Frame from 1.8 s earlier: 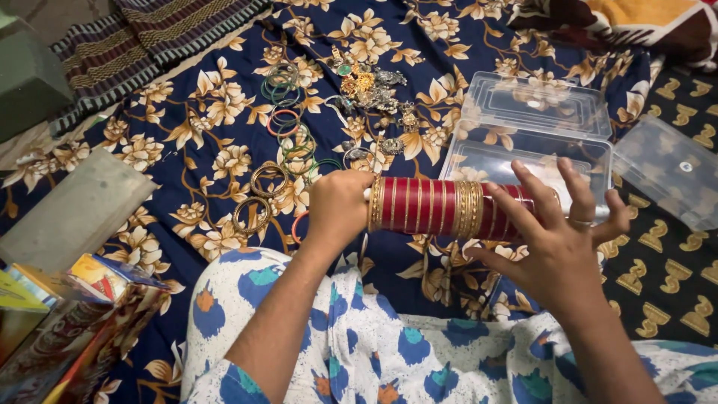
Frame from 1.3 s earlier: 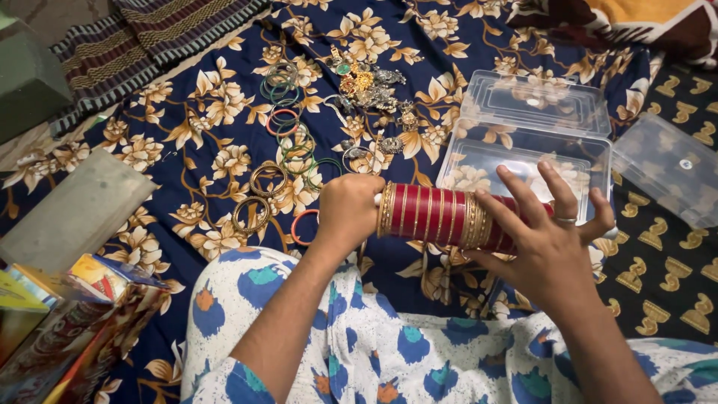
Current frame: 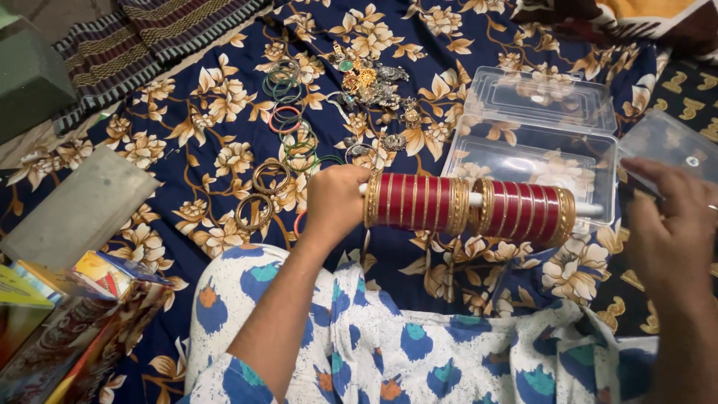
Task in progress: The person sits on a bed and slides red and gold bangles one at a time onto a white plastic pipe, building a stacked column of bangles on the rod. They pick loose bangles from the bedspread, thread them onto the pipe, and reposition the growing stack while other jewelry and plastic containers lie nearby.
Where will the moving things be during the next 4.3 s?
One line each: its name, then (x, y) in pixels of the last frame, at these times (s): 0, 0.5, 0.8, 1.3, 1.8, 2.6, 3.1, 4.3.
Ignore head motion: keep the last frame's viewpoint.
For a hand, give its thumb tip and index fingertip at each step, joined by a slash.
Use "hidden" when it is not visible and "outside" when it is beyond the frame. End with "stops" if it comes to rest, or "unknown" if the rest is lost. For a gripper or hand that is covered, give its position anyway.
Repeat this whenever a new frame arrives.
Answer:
left hand: (391, 190)/(369, 184) (385, 186)/(361, 183) (387, 184)/(363, 184) (403, 197)/(383, 189) (401, 194)/(380, 189) (401, 196)/(382, 188) (388, 186)/(368, 183) (372, 184)/(359, 177)
right hand: (633, 196)/(627, 163) (566, 223)/(569, 196) (554, 212)/(562, 171) (468, 251)/(483, 201) (476, 254)/(485, 199) (496, 240)/(511, 194) (605, 229)/(598, 190) (574, 218)/(580, 198)

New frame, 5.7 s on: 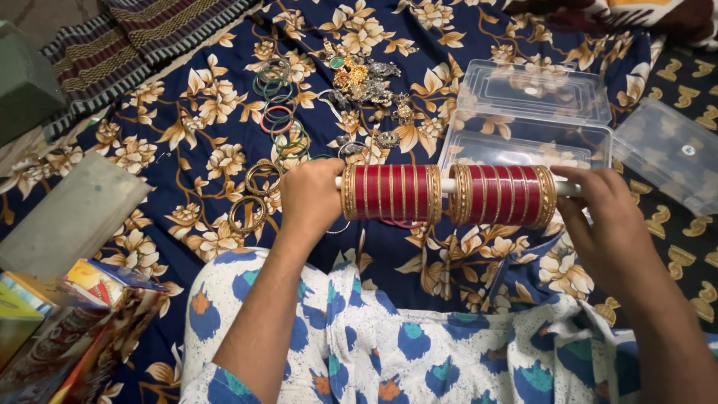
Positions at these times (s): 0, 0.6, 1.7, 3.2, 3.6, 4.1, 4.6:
white pipe with stacked red and gold bangles: (449, 193) (448, 191) (453, 189) (432, 172) (442, 188) stops
small bunch of gold bangles: (545, 196) (540, 195) (547, 189) (591, 199) (578, 203) (600, 217) (626, 208)
left hand: (365, 177)/(344, 178) (364, 176)/(344, 176) (370, 174)/(350, 172) (347, 166)/(324, 173) (363, 176)/(337, 175) stops
right hand: (559, 205)/(559, 172) (577, 197)/(591, 180) (544, 213)/(540, 204) (593, 208)/(598, 194) (589, 201)/(589, 183) (620, 190)/(607, 170) (655, 191)/(661, 183)

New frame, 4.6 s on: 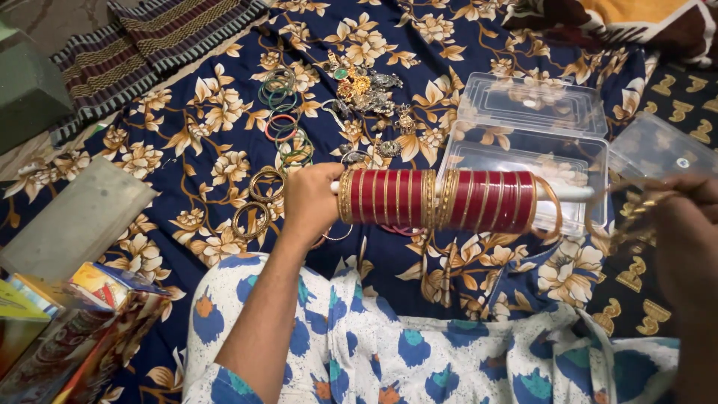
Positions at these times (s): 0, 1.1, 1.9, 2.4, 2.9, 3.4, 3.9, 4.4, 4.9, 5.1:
white pipe with stacked red and gold bangles: (442, 199) (450, 208) (449, 212) (456, 211) (461, 211) (467, 219) (472, 223) (473, 221) (467, 214) (469, 213)
small bunch of gold bangles: (623, 219) (546, 222) (533, 223) (542, 221) (549, 220) hidden hidden hidden hidden hidden
left hand: (367, 183)/(344, 185) (377, 188)/(353, 183) (366, 180)/(348, 182) (367, 183)/(356, 180) (375, 187)/(355, 188) (390, 194)/(364, 192) (392, 197)/(370, 196) (391, 195)/(366, 196) (381, 191)/(359, 191) (383, 190)/(362, 190)
right hand: (651, 202)/(656, 195) (586, 219)/(576, 190) (536, 232)/(540, 223) (548, 224)/(548, 219) (574, 235)/(573, 180) (470, 266)/(478, 195) (476, 271)/(482, 203) (496, 262)/(510, 192) (585, 234)/(581, 207) (585, 235)/(582, 213)

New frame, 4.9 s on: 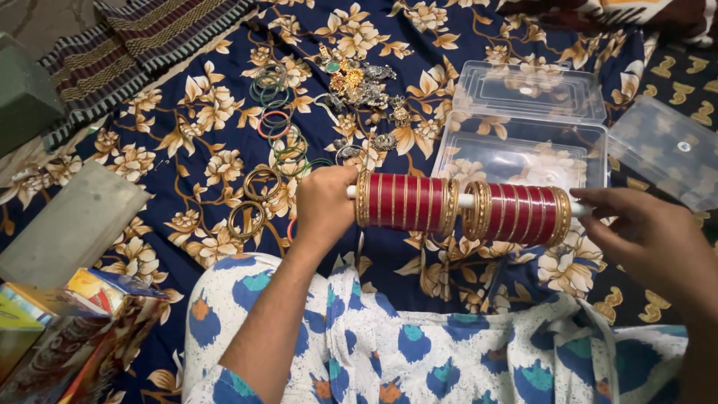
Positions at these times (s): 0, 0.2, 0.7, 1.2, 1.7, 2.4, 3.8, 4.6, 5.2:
white pipe with stacked red and gold bangles: (464, 206) (466, 205) (469, 207) (467, 206) (459, 205) (454, 206) (447, 209) (453, 206) (455, 209)
left hand: (377, 185)/(354, 186) (378, 184)/(357, 185) (378, 185)/(361, 187) (376, 186)/(361, 184) (372, 191)/(353, 185) (352, 188)/(352, 149) (437, 237)/(435, 183) (350, 205)/(345, 194) (359, 201)/(350, 200)
right hand: (585, 222)/(580, 195) (585, 223)/(581, 201) (576, 222)/(577, 215) (562, 221)/(567, 215) (551, 217)/(560, 215) (548, 210)/(552, 216) (550, 210)/(551, 219) (554, 210)/(559, 215) (553, 222)/(555, 202)

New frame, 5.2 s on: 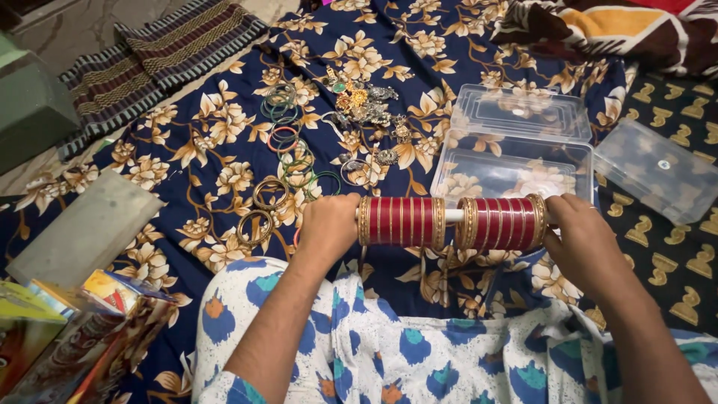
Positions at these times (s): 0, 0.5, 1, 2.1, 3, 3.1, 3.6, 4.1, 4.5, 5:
white pipe with stacked red and gold bangles: (453, 220) (458, 220) (465, 221) (461, 226) (441, 221) (441, 220) (441, 212) (449, 208) (453, 213) (449, 217)
left hand: (362, 211)/(354, 210) (364, 206)/(387, 179) (372, 207)/(404, 201) (368, 221)/(425, 208) (361, 205)/(357, 173) (358, 202)/(353, 171) (350, 194)/(337, 177) (358, 200)/(349, 192) (358, 205)/(352, 194) (353, 201)/(338, 174)
right hand: (545, 233)/(546, 214) (552, 227)/(552, 214) (557, 229)/(562, 217) (553, 229)/(555, 213) (532, 231)/(500, 205) (529, 228)/(505, 198) (535, 224)/(531, 194) (540, 216)/(549, 194) (541, 223)/(540, 212) (531, 232)/(532, 235)

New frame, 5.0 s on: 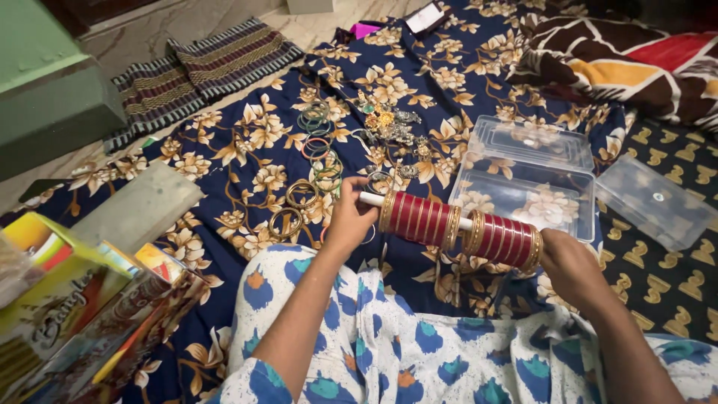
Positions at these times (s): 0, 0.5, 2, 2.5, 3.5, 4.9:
white pipe with stacked red and gold bangles: (463, 228) (469, 222) (472, 227) (487, 219) (479, 224) (470, 228)
small bunch of gold bangles: (387, 211) (393, 197) (360, 195) (359, 205) (357, 202) (396, 211)
small bunch of red bangles: hidden hidden (371, 194) (373, 215) (388, 246) (388, 246)
left hand: (377, 207)/(365, 182) (394, 212)/(363, 174) (368, 196)/(336, 166) (368, 205)/(342, 178) (353, 194)/(331, 174) (387, 206)/(373, 214)
right hand: (537, 248)/(538, 251) (541, 245)/(545, 253) (545, 248)/(548, 255) (563, 247)/(561, 244) (555, 245)/(555, 245) (546, 245)/(543, 248)

